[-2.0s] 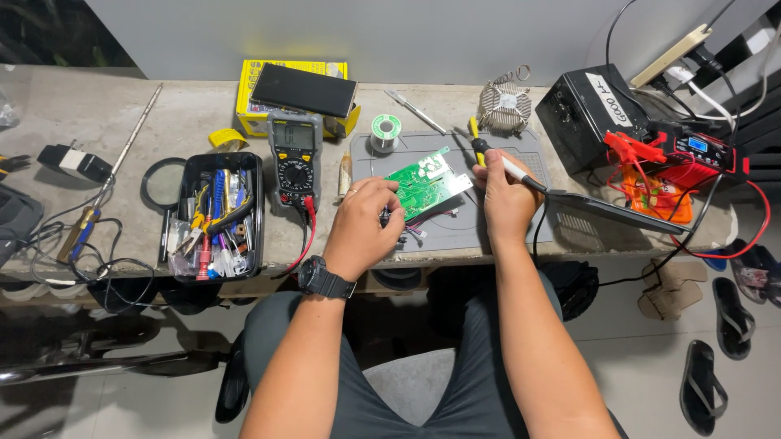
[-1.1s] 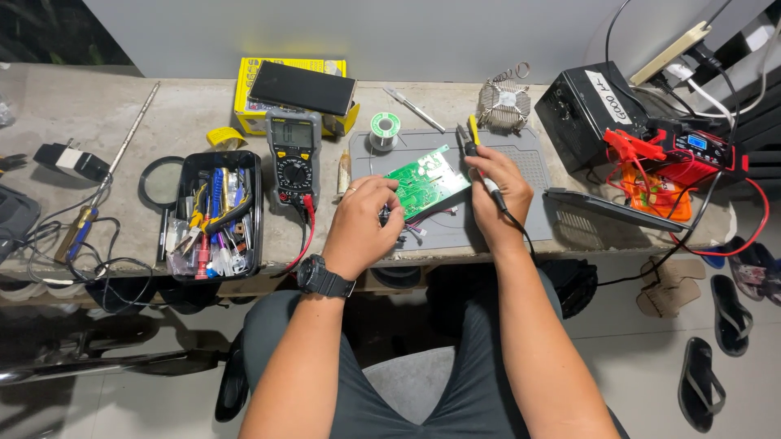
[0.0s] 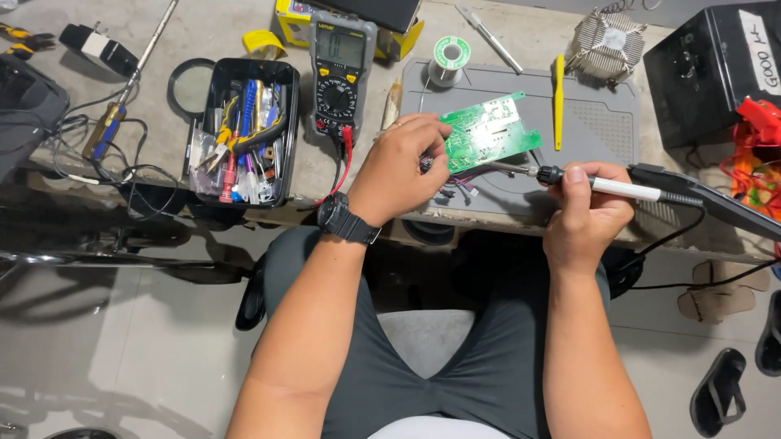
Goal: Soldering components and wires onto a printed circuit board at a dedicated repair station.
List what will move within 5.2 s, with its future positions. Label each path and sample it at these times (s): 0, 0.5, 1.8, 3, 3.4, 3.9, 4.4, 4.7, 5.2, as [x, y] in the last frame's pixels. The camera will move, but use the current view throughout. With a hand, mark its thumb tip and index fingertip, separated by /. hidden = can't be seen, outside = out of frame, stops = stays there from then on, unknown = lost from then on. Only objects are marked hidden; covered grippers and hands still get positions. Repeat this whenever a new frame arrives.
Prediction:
green printed circuit board: [480, 134] [484, 135] [496, 132] stops
left hand: [443, 158]/[434, 161] [449, 158]/[442, 163] [466, 162]/[461, 165] stops

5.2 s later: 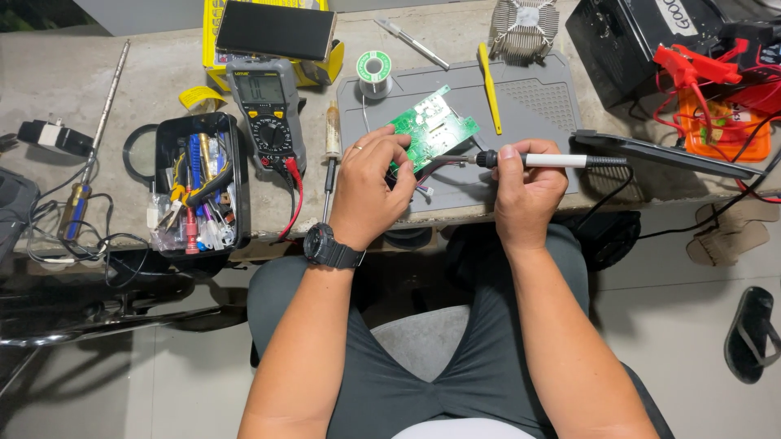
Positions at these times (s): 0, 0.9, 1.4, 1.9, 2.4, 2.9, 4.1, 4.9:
white and black soldering iron: [526, 160] [525, 160] [525, 161] [525, 160] [526, 161] [526, 163] [532, 168] [522, 186]
right hand: [506, 144]/[506, 152] [507, 145]/[506, 153] [505, 145]/[506, 153] [505, 145]/[506, 152] [505, 144]/[506, 154] [506, 147]/[507, 154] [512, 149]/[514, 155] [501, 172]/[508, 171]

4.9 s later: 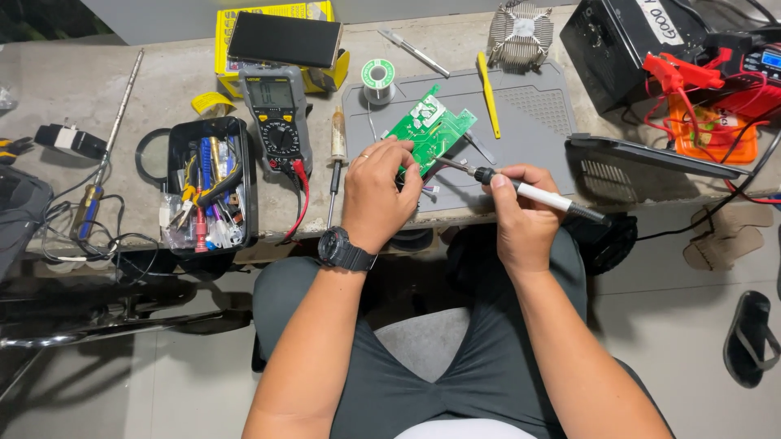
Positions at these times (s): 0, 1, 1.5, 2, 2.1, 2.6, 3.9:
right hand: [500, 174]/[506, 174] [492, 188]/[503, 183] stops

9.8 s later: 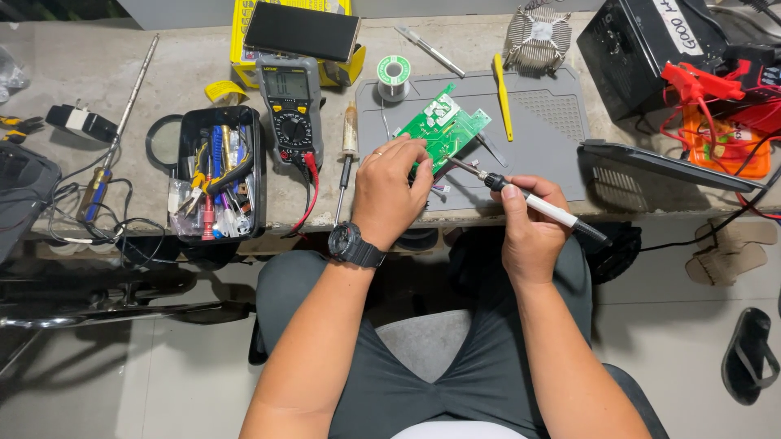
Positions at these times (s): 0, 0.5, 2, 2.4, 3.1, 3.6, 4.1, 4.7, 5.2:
white and black soldering iron: [527, 198] [525, 201] [531, 200] [534, 197] [547, 166] [543, 171] stops
right hand: [508, 183]/[516, 181] [506, 186]/[516, 183] [514, 185]/[520, 183] [519, 182]/[525, 179] [534, 151]/[542, 154] [528, 156]/[536, 159] stops

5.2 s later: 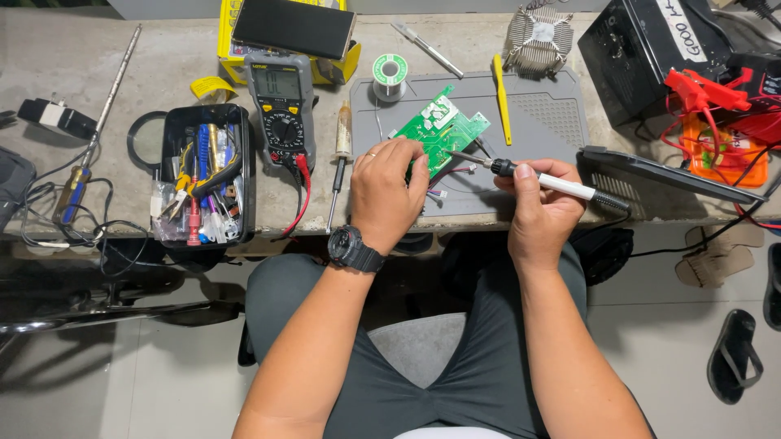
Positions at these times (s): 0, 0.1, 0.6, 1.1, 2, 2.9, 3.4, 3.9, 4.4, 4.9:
right hand: [526, 163]/[532, 166] [525, 164]/[531, 166] [524, 164]/[531, 166] [523, 164]/[530, 167] [517, 170]/[530, 170] [519, 170]/[531, 170] [516, 174]/[534, 171] stops

